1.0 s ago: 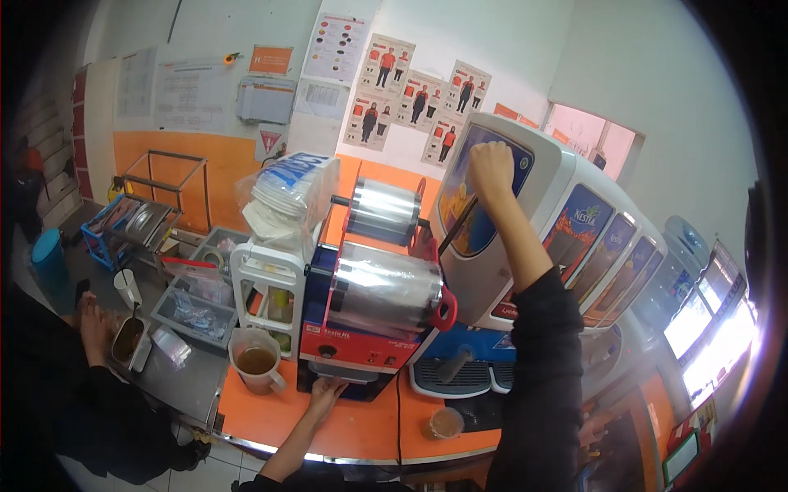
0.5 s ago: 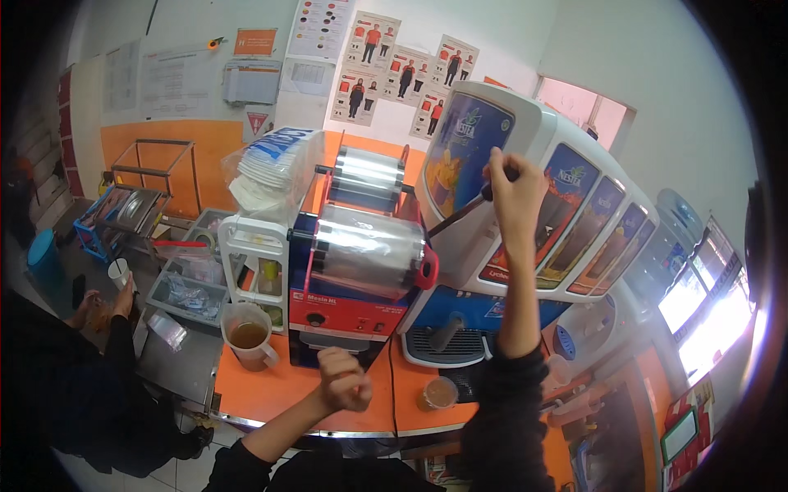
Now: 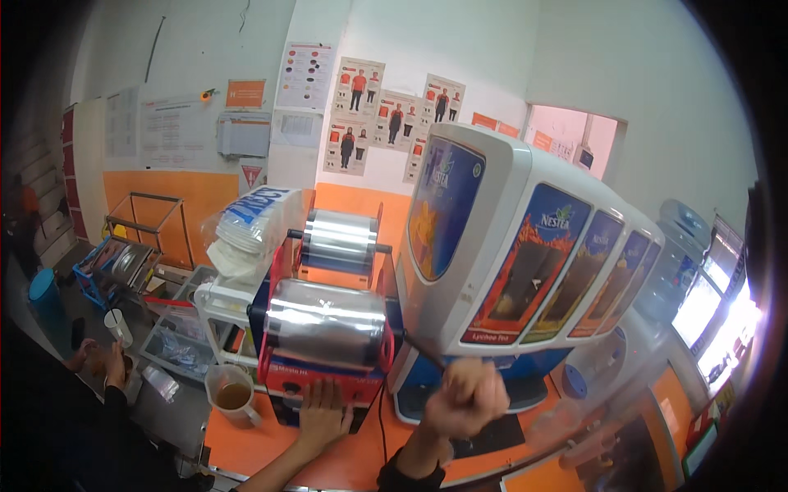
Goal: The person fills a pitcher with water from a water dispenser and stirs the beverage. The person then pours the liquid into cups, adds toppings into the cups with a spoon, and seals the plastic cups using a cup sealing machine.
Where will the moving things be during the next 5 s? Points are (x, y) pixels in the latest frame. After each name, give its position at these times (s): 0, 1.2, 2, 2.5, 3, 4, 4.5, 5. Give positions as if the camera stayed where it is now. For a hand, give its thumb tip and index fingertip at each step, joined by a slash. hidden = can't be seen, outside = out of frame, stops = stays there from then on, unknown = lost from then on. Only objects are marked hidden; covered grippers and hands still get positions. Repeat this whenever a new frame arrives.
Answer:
sealer lever with black grip: (433, 360) (400, 403) (434, 265) (422, 236) (416, 226) stops
sliding metal sealer tray: (310, 410) (310, 410) (310, 410) (319, 407) (316, 418) (309, 449) (310, 453) (318, 435)
plastic cup of dark drink: hidden hidden hidden hidden hidden (289, 434) (289, 434) (306, 428)
shiny sealing film roll: (325, 322) (325, 322) (325, 322) (325, 322) (321, 325) (310, 330) (323, 323) (323, 323)
left hand: (350, 406)/(335, 379) (334, 419)/(325, 382) (330, 438)/(322, 413) (336, 426)/(322, 403) (335, 445)/(323, 423) outside/(322, 466) (305, 476)/(313, 462) (297, 433)/(315, 426)
right hand: (491, 378)/(468, 396) (419, 468)/(419, 472) (461, 209)/(469, 211) (408, 189)/(418, 167) (309, 305)/(323, 280) (296, 348)/(314, 296) (314, 390)/(310, 346) (368, 450)/(373, 431)

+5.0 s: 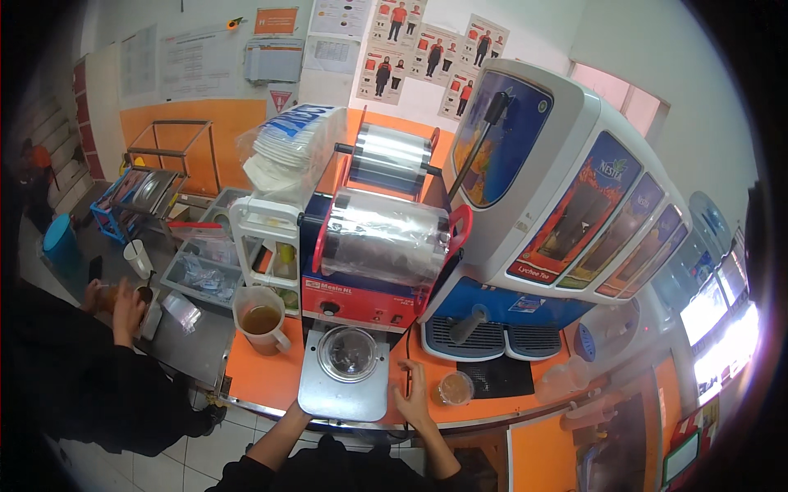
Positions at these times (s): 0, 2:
plastic cup of dark drink: (348, 353) (535, 459)
left hand: (323, 360)/(342, 353) (455, 406)/(454, 373)
right hand: (395, 380)/(402, 360) (544, 479)/(520, 449)

